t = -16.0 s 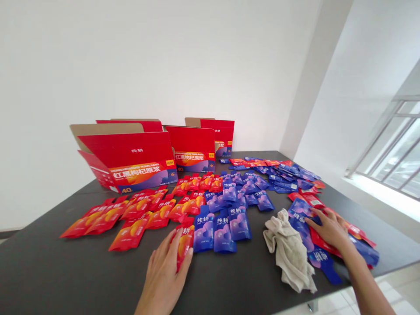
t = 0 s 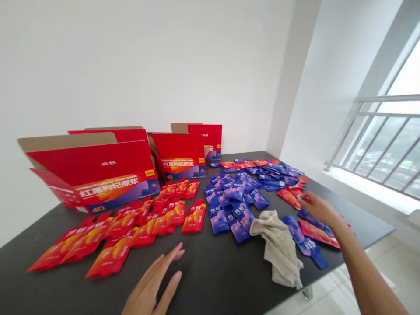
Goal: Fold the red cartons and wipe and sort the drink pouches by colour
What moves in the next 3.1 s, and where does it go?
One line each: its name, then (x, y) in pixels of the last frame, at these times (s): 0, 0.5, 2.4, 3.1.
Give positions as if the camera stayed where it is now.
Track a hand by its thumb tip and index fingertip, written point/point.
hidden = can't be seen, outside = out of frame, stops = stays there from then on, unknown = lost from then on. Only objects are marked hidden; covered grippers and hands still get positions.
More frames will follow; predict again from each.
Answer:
white wiping cloth: (278, 247) (278, 247) (270, 239) (223, 285)
red drink pouch: (289, 198) (290, 196) outside (200, 252)
right hand: (298, 202)/(298, 204) (296, 203)/(297, 202) (264, 245)/(264, 225) (243, 291)/(241, 259)

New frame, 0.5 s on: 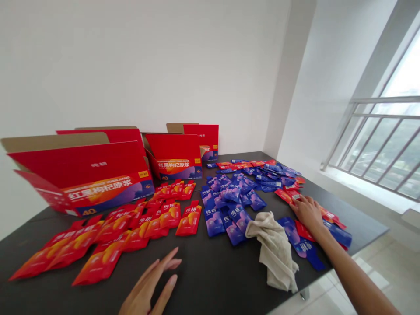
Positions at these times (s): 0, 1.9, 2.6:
white wiping cloth: (274, 249) (265, 241) (217, 290)
red drink pouch: (287, 197) outside (192, 257)
right hand: (292, 204)/(294, 202) (259, 248)/(260, 227) (237, 298)/(235, 263)

